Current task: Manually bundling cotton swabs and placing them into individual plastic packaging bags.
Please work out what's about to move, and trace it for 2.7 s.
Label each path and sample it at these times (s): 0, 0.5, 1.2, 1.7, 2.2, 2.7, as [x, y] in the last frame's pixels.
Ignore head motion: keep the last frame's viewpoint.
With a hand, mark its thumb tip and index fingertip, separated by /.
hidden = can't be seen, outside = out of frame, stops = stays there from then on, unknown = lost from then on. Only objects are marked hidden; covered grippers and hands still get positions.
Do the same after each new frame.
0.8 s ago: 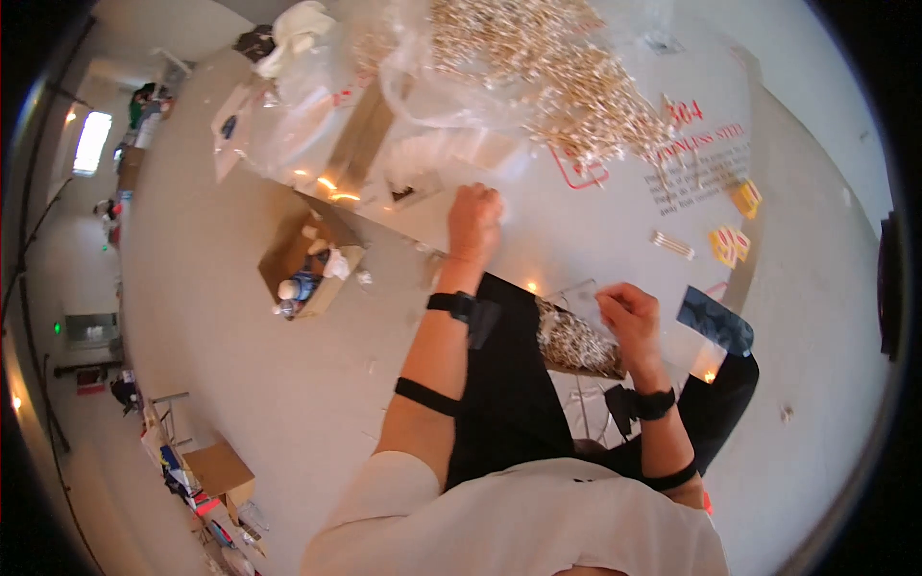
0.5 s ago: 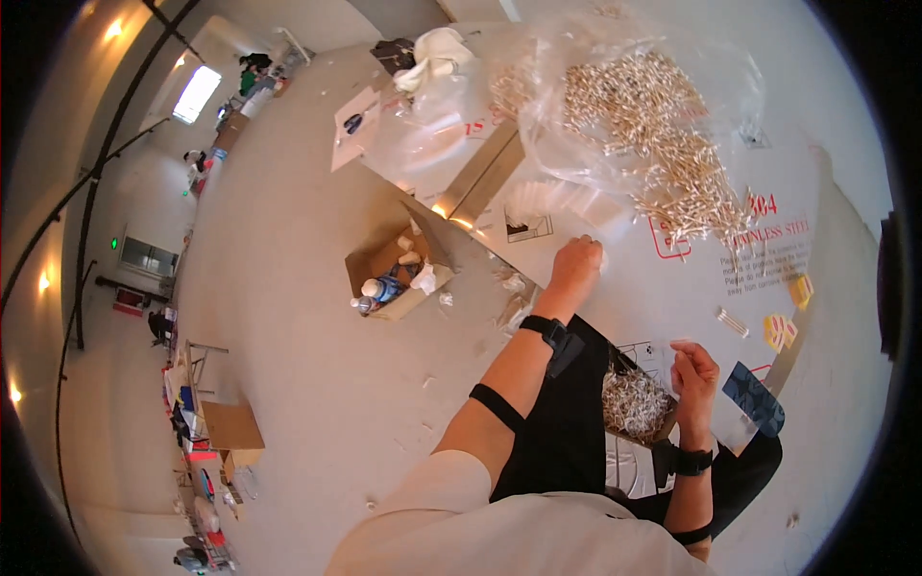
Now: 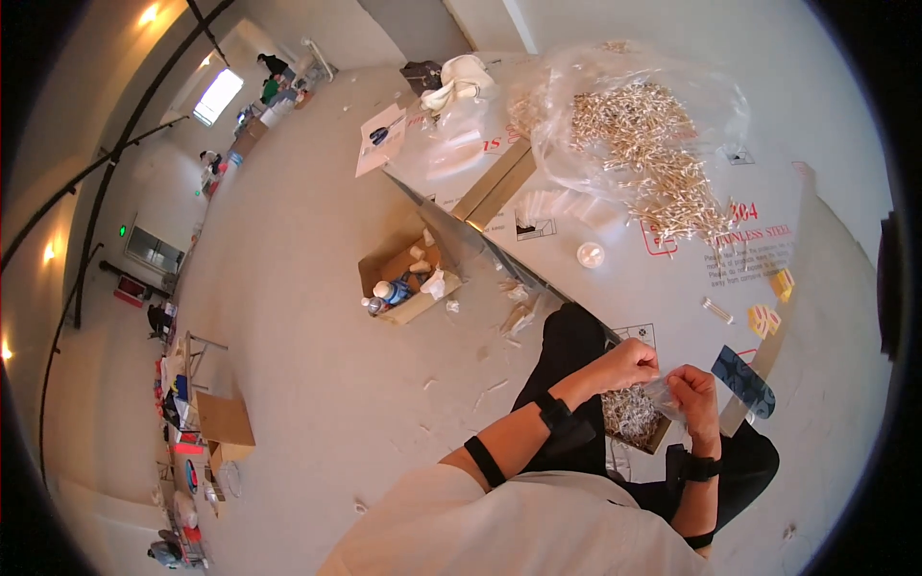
small clear plastic bag: [663, 395] [689, 416] [714, 418] [710, 421] [719, 418] [719, 412]
left hand: [656, 376]/[647, 381] [685, 414]/[678, 406] [706, 427]/[700, 420] [697, 434]/[694, 427] [709, 431]/[702, 429] [709, 406]/[720, 404]
right hand: [672, 379]/[668, 387] [702, 410]/[697, 414] [714, 423]/[709, 429] [710, 424]/[702, 432] [717, 422]/[713, 433] [706, 426]/[705, 430]

